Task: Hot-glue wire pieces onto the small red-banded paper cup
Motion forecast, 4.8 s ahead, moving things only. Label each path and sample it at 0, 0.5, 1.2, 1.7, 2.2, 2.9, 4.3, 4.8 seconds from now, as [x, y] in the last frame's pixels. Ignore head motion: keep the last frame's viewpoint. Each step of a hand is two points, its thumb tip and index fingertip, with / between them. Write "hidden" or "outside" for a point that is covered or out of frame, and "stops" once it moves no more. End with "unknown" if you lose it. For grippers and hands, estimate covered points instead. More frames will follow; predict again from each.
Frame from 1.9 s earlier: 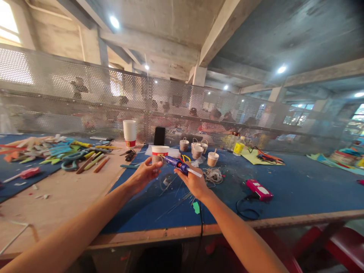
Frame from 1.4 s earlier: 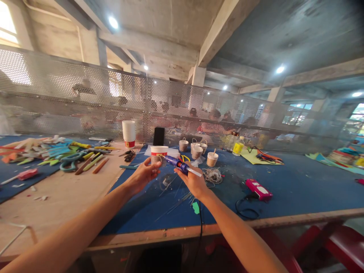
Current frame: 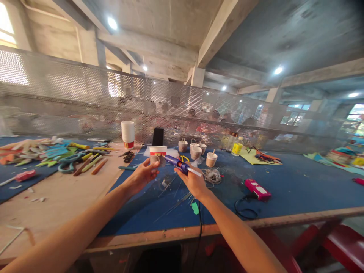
small red-banded paper cup: [158, 155] [157, 155] [158, 155] [157, 156] [158, 157] [158, 156] [162, 161] [163, 162]
blue hot glue gun: [179, 165] [180, 164] [181, 162] [183, 159] [179, 169] [175, 174] stops
left hand: [161, 163]/[160, 159] [160, 163]/[160, 159] [159, 163]/[158, 161] [158, 163]/[158, 160] [158, 163]/[160, 161] [161, 163]/[162, 156] [164, 168]/[167, 161] [164, 169]/[168, 161]
right hand: [176, 170]/[179, 166] [177, 169]/[180, 166] [178, 168]/[180, 164] [182, 163]/[184, 166] [178, 172]/[184, 178] [162, 167]/[168, 165] [174, 159]/[175, 162] [174, 160]/[175, 163]

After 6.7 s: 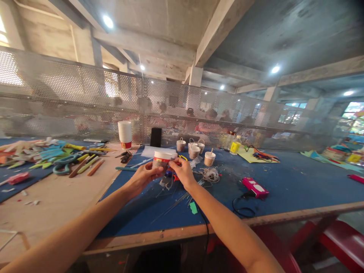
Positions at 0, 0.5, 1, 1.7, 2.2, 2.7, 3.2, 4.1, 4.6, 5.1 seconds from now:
small red-banded paper cup: [162, 162] [155, 158] stops
blue hot glue gun: [172, 174] [172, 172] [172, 170] [180, 162] [182, 153] [175, 162] stops
left hand: [163, 168]/[166, 163] [158, 163]/[160, 158] [154, 161]/[157, 159] [153, 162]/[155, 160] stops
right hand: [169, 162]/[171, 165] [162, 170]/[164, 168] [167, 166]/[168, 173] [182, 166]/[187, 169] [179, 159]/[178, 162] [171, 168]/[172, 164] [171, 169]/[174, 166] stops

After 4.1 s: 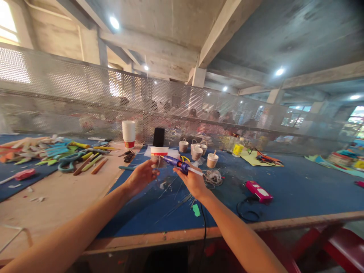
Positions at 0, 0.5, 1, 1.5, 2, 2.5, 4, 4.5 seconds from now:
blue hot glue gun: [179, 165] [179, 164] [179, 164] [179, 164] [179, 163] [180, 163] [181, 170] [177, 172]
right hand: [175, 170]/[178, 168] [175, 169]/[179, 167] [176, 169]/[179, 167] [176, 169]/[180, 167] [177, 168]/[180, 166] [177, 168]/[180, 166] [180, 174]/[187, 180] [164, 171]/[169, 166]

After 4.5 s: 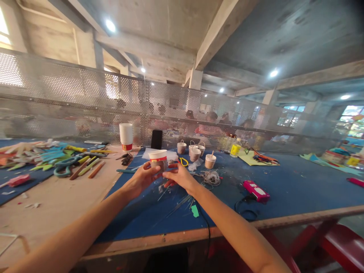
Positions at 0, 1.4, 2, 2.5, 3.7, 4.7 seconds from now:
small red-banded paper cup: [158, 160] [163, 165] stops
left hand: [160, 167]/[162, 161] [163, 171]/[165, 166] [164, 172]/[166, 167] [164, 171]/[166, 167] [163, 173]/[167, 169] [165, 172]/[169, 167]
right hand: [162, 173]/[167, 168] [174, 163]/[176, 164] stops

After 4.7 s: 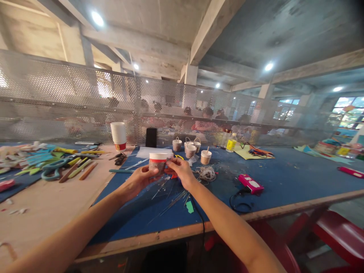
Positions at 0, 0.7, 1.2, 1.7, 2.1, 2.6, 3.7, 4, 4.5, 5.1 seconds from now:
small red-banded paper cup: [158, 163] [158, 163] [149, 156] stops
blue hot glue gun: [171, 172] [171, 172] [171, 172] [174, 171] [174, 166] [179, 150] [173, 161] stops
left hand: [159, 170]/[163, 165] [159, 170]/[163, 166] [150, 163]/[154, 161] [149, 161]/[155, 160] [149, 162]/[155, 158] [149, 162]/[154, 158] stops
right hand: [166, 162]/[169, 163] [166, 162]/[169, 164] [154, 185]/[153, 187] [176, 174]/[183, 175] [177, 171]/[183, 175] [176, 158]/[175, 157] [168, 167]/[169, 162] stops

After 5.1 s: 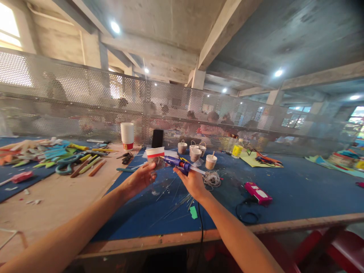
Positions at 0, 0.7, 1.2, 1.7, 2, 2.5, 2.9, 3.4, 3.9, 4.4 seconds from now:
blue hot glue gun: [180, 164] [180, 163] [181, 163] [181, 162] [181, 162] [181, 162] [188, 154] [181, 167] [181, 172] [174, 173]
right hand: [174, 170]/[176, 165] [175, 169]/[177, 164] [176, 168]/[178, 163] [176, 167]/[178, 163] [177, 167]/[179, 162] [177, 166]/[179, 162] [183, 160]/[183, 163] [178, 172]/[183, 177] [180, 170]/[184, 171] [164, 168]/[167, 171]

